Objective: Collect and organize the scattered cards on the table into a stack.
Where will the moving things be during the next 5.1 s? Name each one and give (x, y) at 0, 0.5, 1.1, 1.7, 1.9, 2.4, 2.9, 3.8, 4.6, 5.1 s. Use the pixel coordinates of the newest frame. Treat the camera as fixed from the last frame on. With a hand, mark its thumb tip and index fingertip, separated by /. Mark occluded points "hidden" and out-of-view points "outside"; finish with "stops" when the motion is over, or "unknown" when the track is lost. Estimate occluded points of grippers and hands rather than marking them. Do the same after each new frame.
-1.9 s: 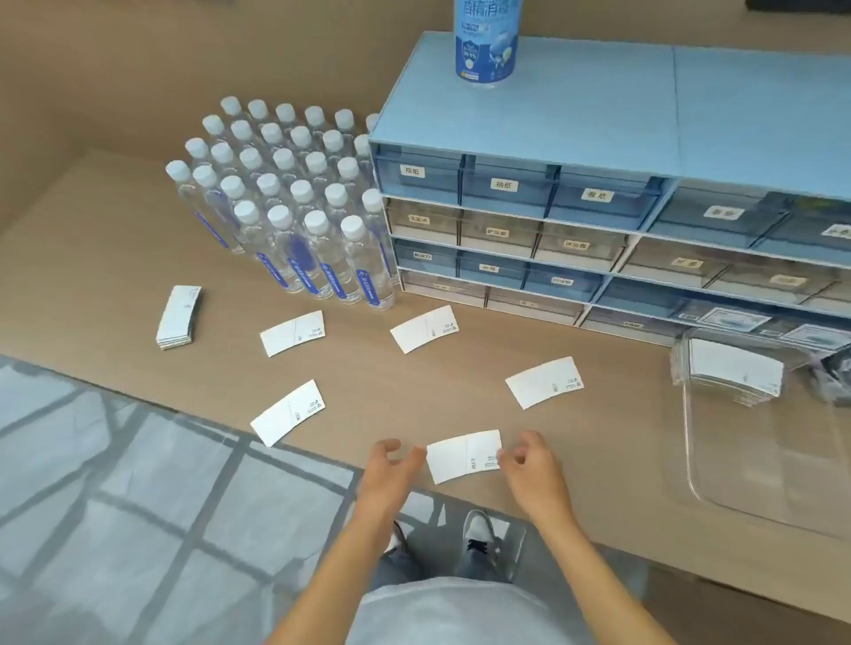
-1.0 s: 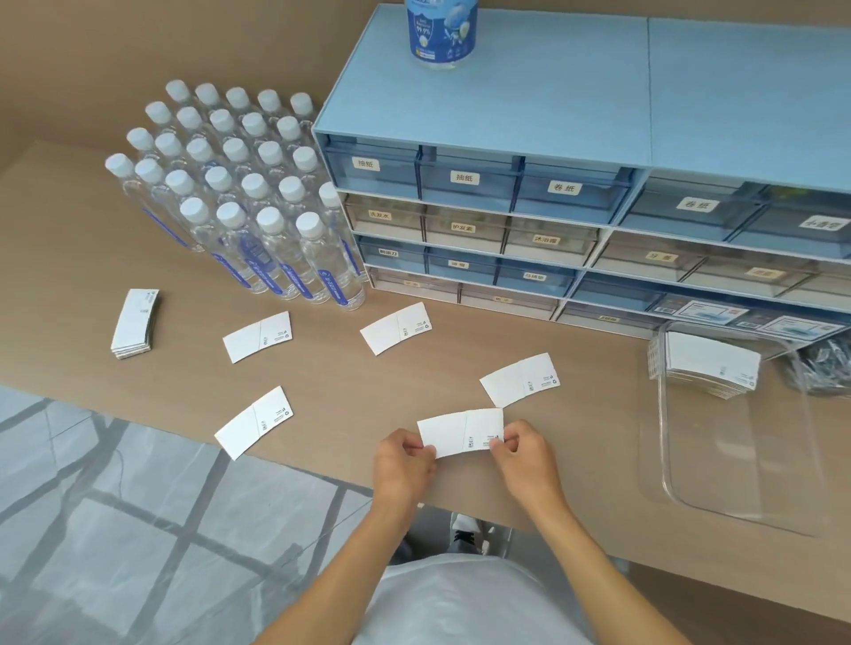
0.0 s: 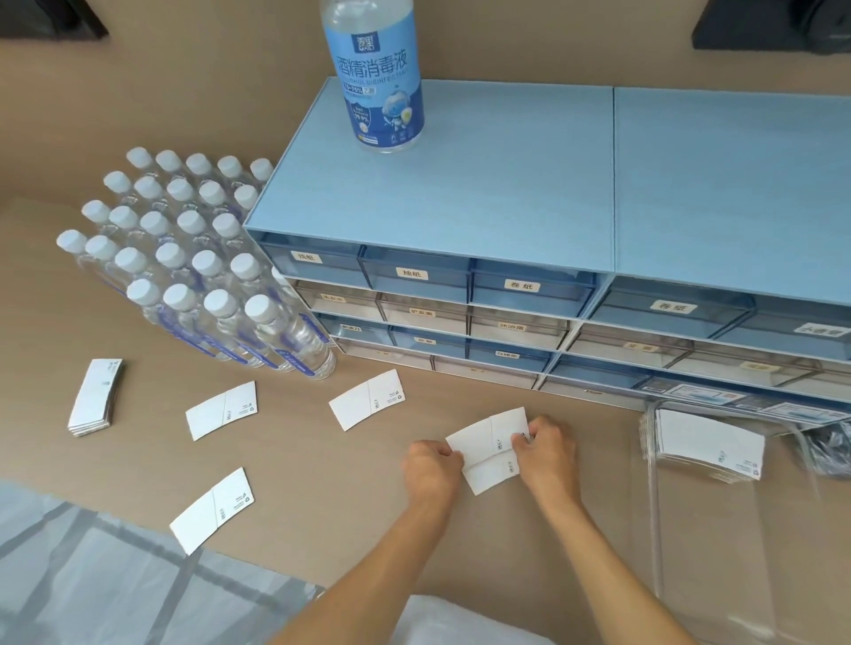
white curved card: (487, 436) (489, 435) (429, 438) (364, 402) (355, 400) (352, 404) (337, 410) (205, 504) (185, 505) (187, 475)
white curved card: (493, 469) (497, 469) (435, 475) hidden hidden hidden hidden hidden hidden hidden
white curved card: (367, 399) (367, 399) (367, 399) (367, 399) (351, 428) (344, 430) (328, 441) hidden hidden hidden
white curved card: (211, 509) (211, 509) (211, 509) (211, 509) (211, 509) (211, 509) (211, 509) (211, 509) (206, 529) (207, 503)
left hand: (454, 459)/(454, 461) (464, 468)/(457, 464) (405, 470)/(401, 471) (339, 436)/(338, 435) (333, 432)/(329, 430) (327, 432)/(322, 427) (314, 439)/(311, 433) (192, 543)/(185, 539) (178, 541)/(170, 546) (170, 508)/(160, 505)
right hand: (523, 436)/(528, 442) (524, 440)/(534, 433) (465, 440)/(464, 435) (397, 400)/(401, 399) (390, 397)/(392, 395) (384, 404)/(395, 382) (369, 414)/(377, 410) (243, 491)/(251, 488) (216, 485)/(224, 478) (217, 461)/(228, 456)

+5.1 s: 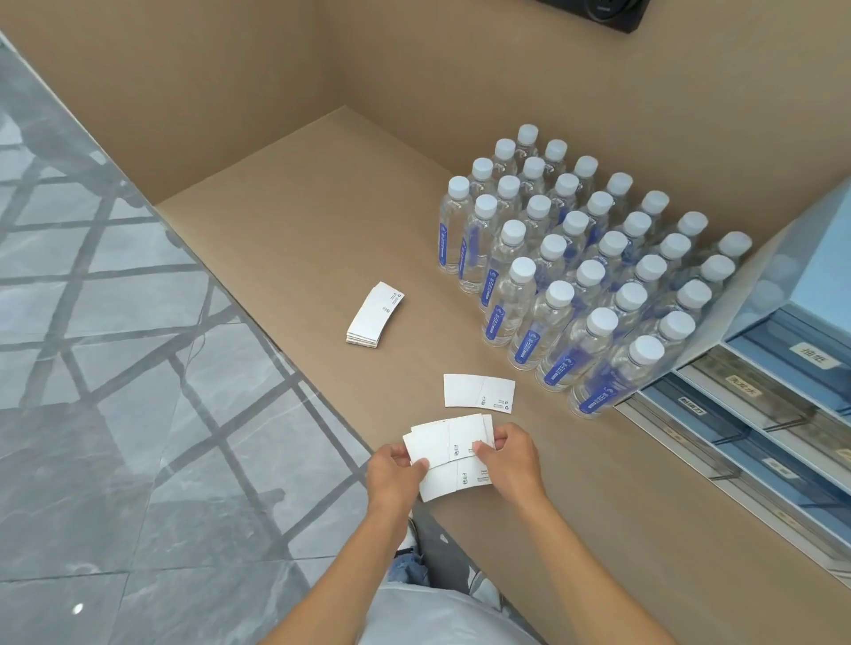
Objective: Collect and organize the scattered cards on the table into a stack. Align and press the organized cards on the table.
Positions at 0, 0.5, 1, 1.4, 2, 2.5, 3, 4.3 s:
white curved card: (445, 440) (471, 395) (476, 377) (476, 375) (479, 399) (560, 474) (682, 611) (666, 629)
white curved card: (479, 392) (479, 392) (469, 408) (468, 406) (469, 433) (542, 509) outside hidden
left hand: (422, 461)/(415, 452) (442, 406)/(435, 406) (444, 381)/(448, 380) (445, 375)/(443, 374) (457, 403)/(447, 400) (533, 474)/(521, 466) (653, 608)/(638, 595) (627, 609)/(641, 578)
right hand: (477, 444)/(484, 443) (495, 409)/(502, 423) (496, 398)/(502, 405) (495, 393)/(503, 392) (500, 420)/(502, 424) (581, 504)/(580, 503) outside outside/(707, 635)

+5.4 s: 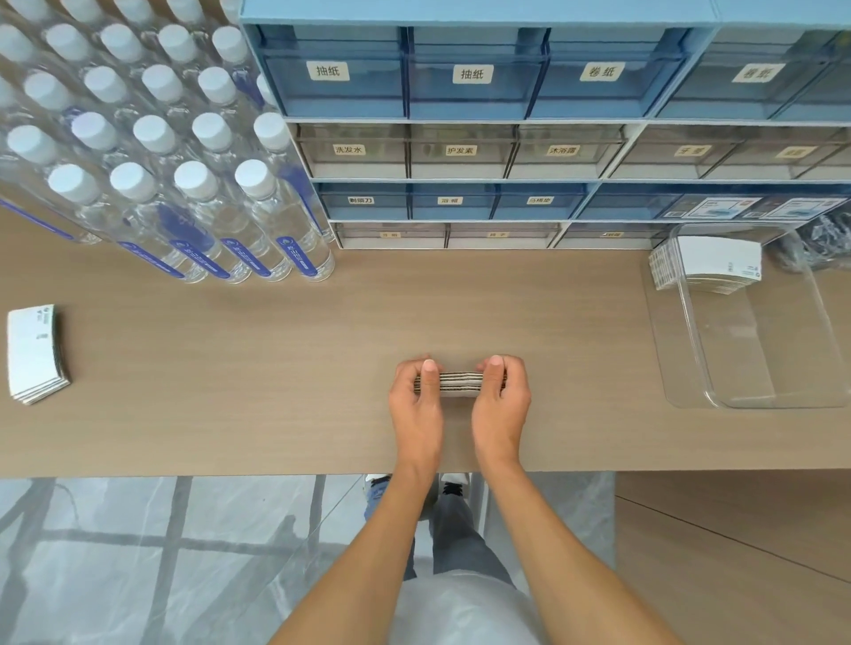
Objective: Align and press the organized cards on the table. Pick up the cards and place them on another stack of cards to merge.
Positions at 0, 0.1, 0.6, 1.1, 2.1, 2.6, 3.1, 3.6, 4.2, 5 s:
white curved card: (459, 384) (458, 385) (457, 390) (461, 388) (465, 381) (459, 359) (292, 388) (50, 468) outside outside
left hand: (429, 364)/(445, 371) (429, 363)/(440, 364) (427, 369)/(449, 369) (444, 372)/(455, 377) (448, 390)/(429, 351) (443, 366)/(424, 357) (273, 405)/(257, 399) (39, 494)/(22, 503) outside outside
right hand: (498, 360)/(480, 371) (496, 357)/(482, 374) (500, 365)/(486, 359) (498, 361)/(480, 364) (479, 392)/(488, 375) (477, 366)/(482, 348) (317, 389)/(320, 371) (72, 458)/(75, 434) outside outside/(2, 326)

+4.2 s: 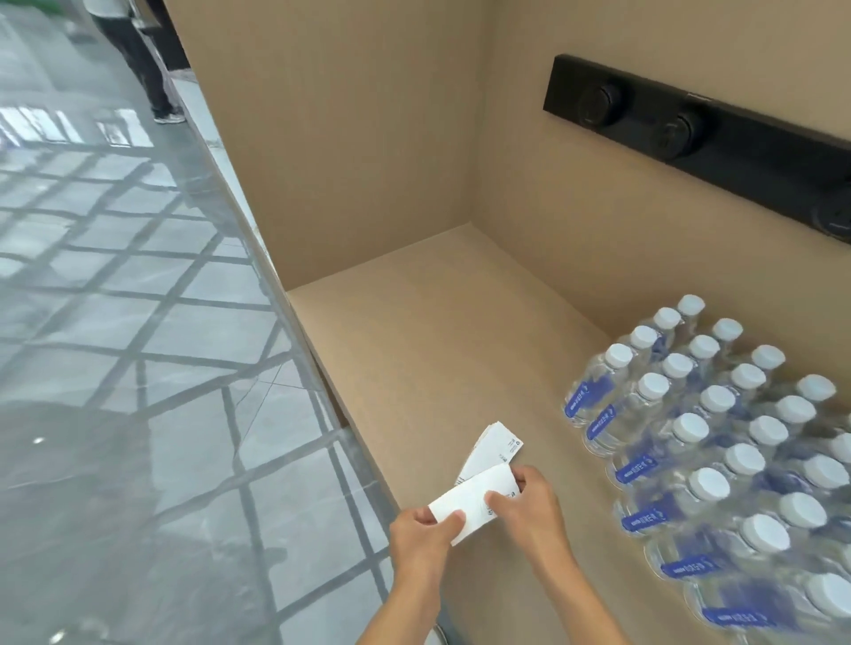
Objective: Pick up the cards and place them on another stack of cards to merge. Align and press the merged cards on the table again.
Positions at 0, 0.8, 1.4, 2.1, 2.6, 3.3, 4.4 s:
white curved card: (473, 501) (469, 448) (467, 451) (474, 446) (544, 532) outside outside
stack of white cards: (489, 451) (489, 451) (488, 475) (485, 479) (545, 580) outside hidden
left hand: (461, 517)/(445, 521) (464, 467)/(451, 474) (469, 464)/(454, 476) (471, 462)/(466, 463) (529, 543)/(522, 543) outside outside
right hand: (492, 499)/(498, 480) (480, 432)/(489, 426) (474, 437)/(489, 424) (494, 449)/(510, 439) (567, 552)/(568, 559) outside outside

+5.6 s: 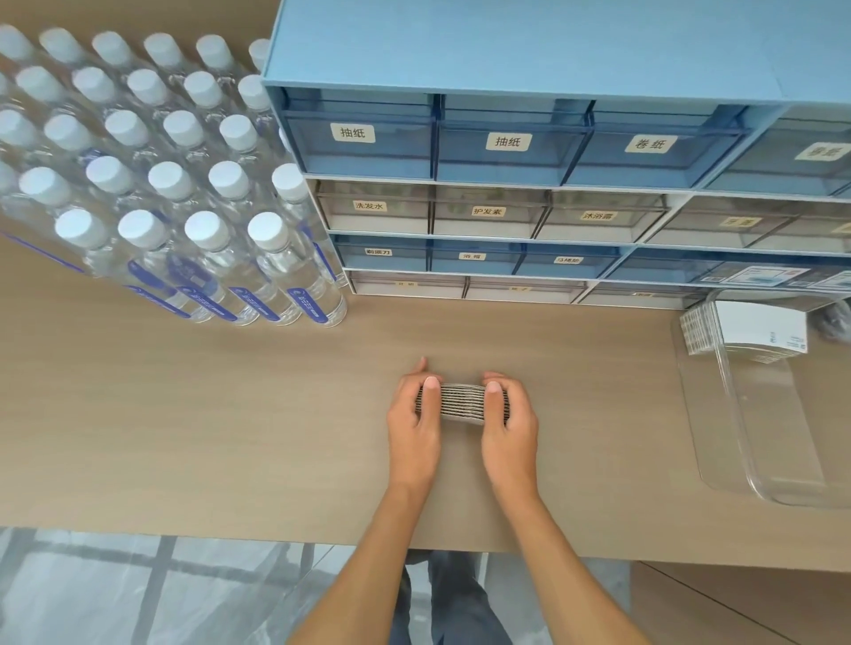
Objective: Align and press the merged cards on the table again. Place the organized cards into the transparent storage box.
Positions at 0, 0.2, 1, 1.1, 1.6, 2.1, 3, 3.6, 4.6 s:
white curved card: (463, 404) (463, 399) (461, 400) (461, 401) (457, 400) (463, 401) (453, 404) (653, 558) outside
left hand: (430, 381)/(447, 384) (431, 373)/(448, 376) (434, 373)/(448, 385) (433, 376)/(448, 388) (472, 414)/(458, 381) (459, 407)/(455, 384) (448, 422)/(438, 387) (664, 595)/(634, 521) outside
right hand: (494, 385)/(481, 382) (496, 377)/(483, 373) (496, 379)/(477, 384) (496, 384)/(478, 382) (498, 382)/(479, 387) (455, 412)/(472, 385) (463, 422)/(461, 386) (661, 582)/(677, 550) outside

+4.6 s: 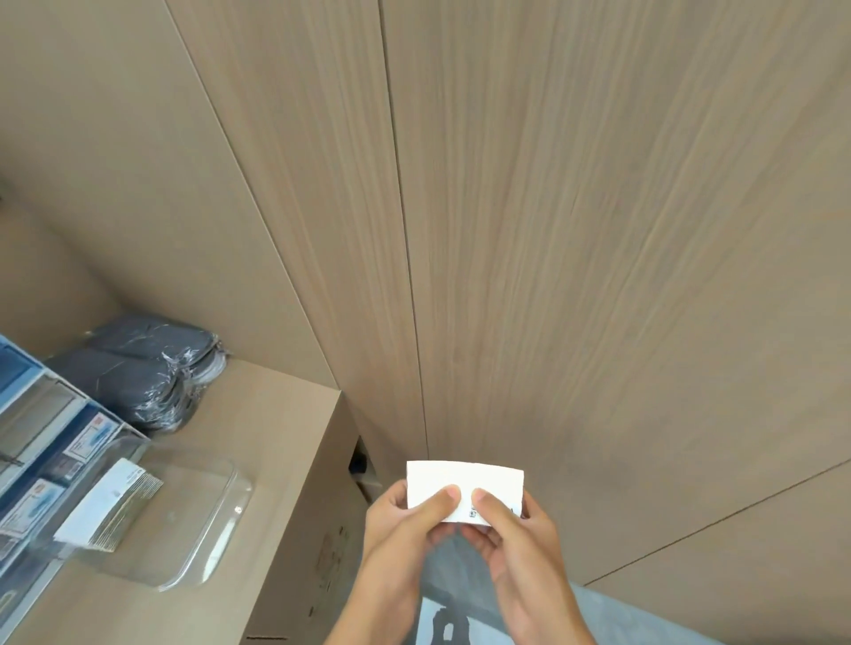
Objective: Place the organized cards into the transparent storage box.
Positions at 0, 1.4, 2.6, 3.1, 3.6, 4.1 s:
white curved card: (465, 492) (122, 477) (124, 502) (130, 505) stops
left hand: (461, 503)/(452, 492) (119, 477)/(114, 483) (126, 502)/(136, 506) (133, 510)/(146, 510) (140, 516)/(147, 510) (139, 514)/(157, 510)
right hand: (472, 501)/(471, 487) (131, 475)/(129, 473) (135, 507)/(142, 500) (133, 506)/(144, 512) (142, 506)/(147, 513) (128, 504)/(142, 523)

